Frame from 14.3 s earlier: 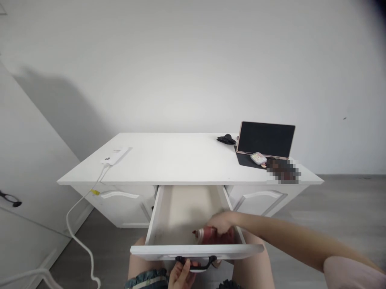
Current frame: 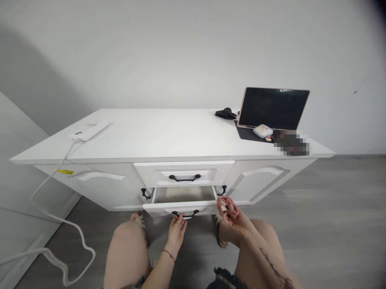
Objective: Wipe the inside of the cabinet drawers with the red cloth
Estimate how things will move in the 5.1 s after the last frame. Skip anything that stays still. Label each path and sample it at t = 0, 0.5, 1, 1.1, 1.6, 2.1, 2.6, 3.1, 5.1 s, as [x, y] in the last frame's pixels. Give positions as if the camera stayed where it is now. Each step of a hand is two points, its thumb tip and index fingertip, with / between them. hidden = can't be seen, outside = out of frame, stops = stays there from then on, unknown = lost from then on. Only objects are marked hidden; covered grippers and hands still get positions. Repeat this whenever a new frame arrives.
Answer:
red patterned cloth: [227, 209] [246, 204] [233, 201] [226, 202] [206, 221] [194, 255] outside outside hidden
white drawer with black handle: [185, 210] [184, 201] [185, 192] stops
left hand: [182, 215]/[179, 218] [182, 205]/[179, 208] [183, 193]/[179, 197] [183, 193]/[180, 197] [202, 219]/[204, 211] [189, 252]/[185, 231] outside/[194, 283] outside/[180, 283] [184, 188]/[182, 186]
right hand: [231, 203]/[230, 200] [246, 200]/[245, 200] [232, 199]/[234, 202] [226, 201]/[228, 202] [208, 226]/[208, 223] [206, 250]/[203, 244] outside/[194, 276] outside/[200, 275] unknown

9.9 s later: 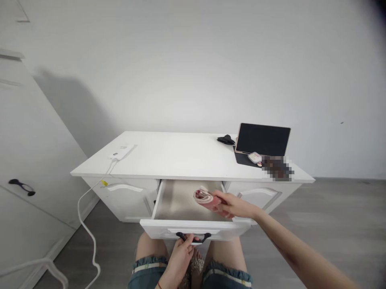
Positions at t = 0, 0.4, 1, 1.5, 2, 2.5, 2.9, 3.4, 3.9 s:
red patterned cloth: [211, 201] [228, 218] [153, 214] [184, 219] [228, 228] [184, 235] [175, 220] [237, 217] [233, 238]
white drawer with black handle: [195, 230] [195, 219] [195, 219] [195, 219] [194, 220] [195, 218] [195, 218] [194, 215] [193, 201]
left hand: [193, 234]/[191, 238] [192, 222]/[191, 224] unknown
right hand: [220, 208]/[209, 202] [236, 223]/[224, 221] [152, 229]/[144, 221] [181, 231]/[174, 226] [231, 238]/[224, 235] [184, 231]/[180, 224] [175, 219]/[174, 212] [235, 222]/[231, 211] [237, 235]/[238, 237]

